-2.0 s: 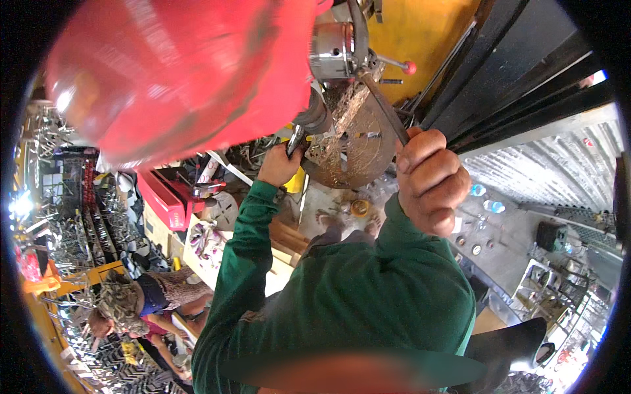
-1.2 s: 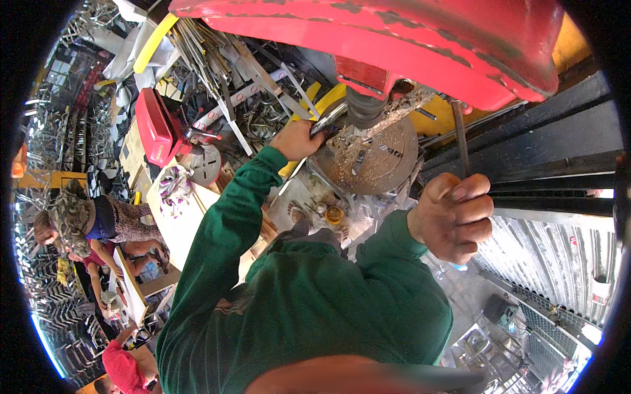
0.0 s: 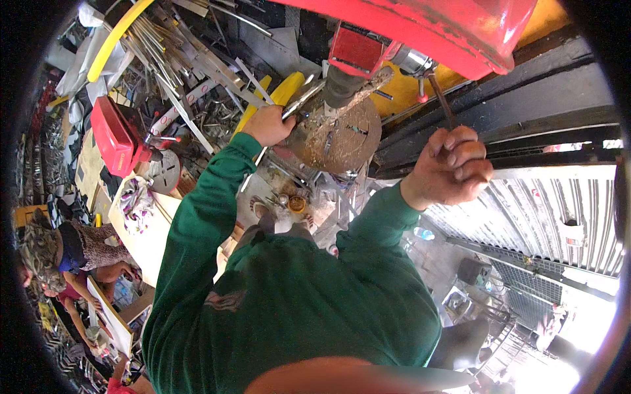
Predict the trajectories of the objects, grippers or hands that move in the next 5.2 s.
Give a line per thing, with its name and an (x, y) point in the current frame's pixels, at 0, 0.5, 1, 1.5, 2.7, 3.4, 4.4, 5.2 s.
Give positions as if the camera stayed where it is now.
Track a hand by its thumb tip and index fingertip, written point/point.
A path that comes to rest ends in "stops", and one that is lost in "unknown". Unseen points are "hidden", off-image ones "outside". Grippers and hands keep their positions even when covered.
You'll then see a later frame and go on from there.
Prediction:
drill press feed lever: (443, 102) (437, 112) (435, 114) (451, 118) (454, 113) (428, 123) (434, 117) (450, 123)
right hand: (486, 187)/(459, 175) (468, 197)/(446, 183) (476, 187)/(454, 179) (510, 176)/(476, 166) (511, 166)/(484, 165) (458, 191)/(445, 179) (482, 170)/(459, 164) (511, 175)/(479, 165)

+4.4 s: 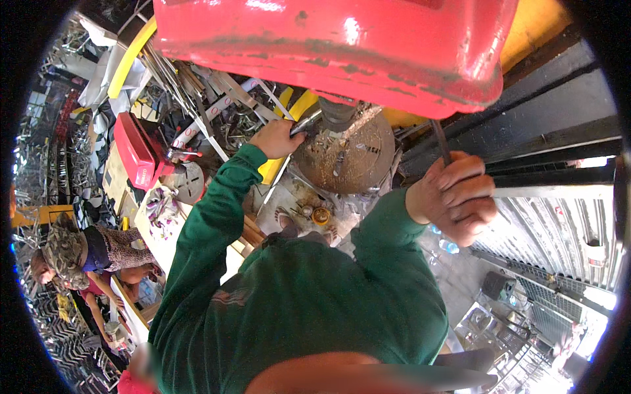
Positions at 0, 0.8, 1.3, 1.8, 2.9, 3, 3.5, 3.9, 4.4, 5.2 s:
metal locking pliers: (305, 124) (305, 126) (311, 121) (320, 119) (316, 115) (317, 114) (316, 119) (321, 117) (320, 115) (322, 110)
drill press feed lever: (441, 140) (459, 147) (466, 138) (498, 160) (440, 121) (460, 108) (480, 142) (480, 142) (438, 134) (442, 127)
left hand: (301, 136)/(293, 132) (302, 138)/(292, 135) (304, 135)/(297, 128) (311, 135)/(302, 129) (308, 128)/(300, 122) (308, 128)/(299, 121) (309, 130)/(300, 126) (310, 134)/(303, 129) (309, 130)/(301, 124) (316, 121)/(301, 113)
right hand: (484, 211)/(459, 202) (517, 219)/(482, 204) (524, 215)/(496, 188) (324, 107)/(345, 94) (497, 217)/(458, 188) (537, 184)/(501, 159) (321, 111)/(347, 87) (501, 257)/(513, 231) (483, 216)/(452, 193) (491, 201)/(461, 194)

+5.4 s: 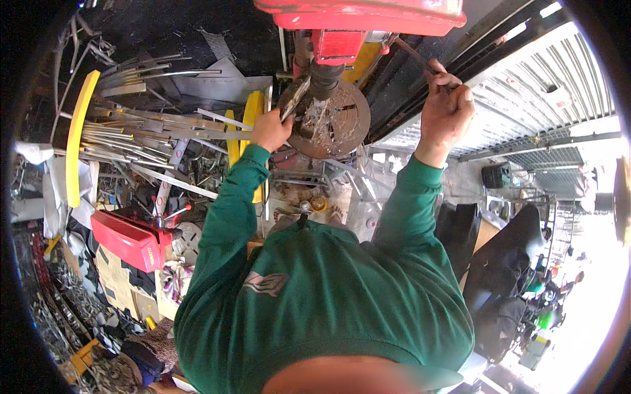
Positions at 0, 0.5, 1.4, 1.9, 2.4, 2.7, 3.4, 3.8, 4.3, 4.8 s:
metal locking pliers: (294, 101) (297, 97) (297, 96) (302, 93) (304, 94) (302, 96) (301, 99) (297, 90) (298, 87) (305, 94)
flat metal strip with holes: hidden hidden hidden (322, 80) (320, 78) (314, 79) (313, 75) (312, 69) (317, 76) (322, 84)
right hand: (468, 91)/(447, 97) (469, 89)/(447, 93) (465, 87)/(447, 95) (505, 23)/(490, 29) outside outside outside outside outside unknown

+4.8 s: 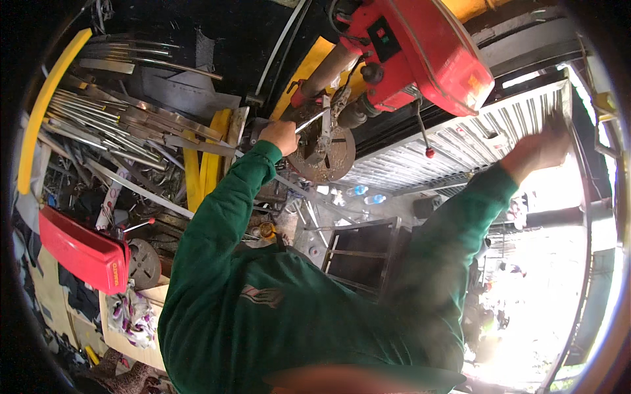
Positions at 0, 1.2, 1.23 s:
metal locking pliers: (309, 122) (259, 191) (266, 195)
flat metal strip with holes: (326, 116) (272, 140) (281, 145)
left hand: (298, 136)/(287, 131) (236, 240)/(243, 246) (242, 249)/(248, 252)
right hand: (542, 105)/(542, 90) (327, 193)/(337, 178) (329, 205)/(339, 190)

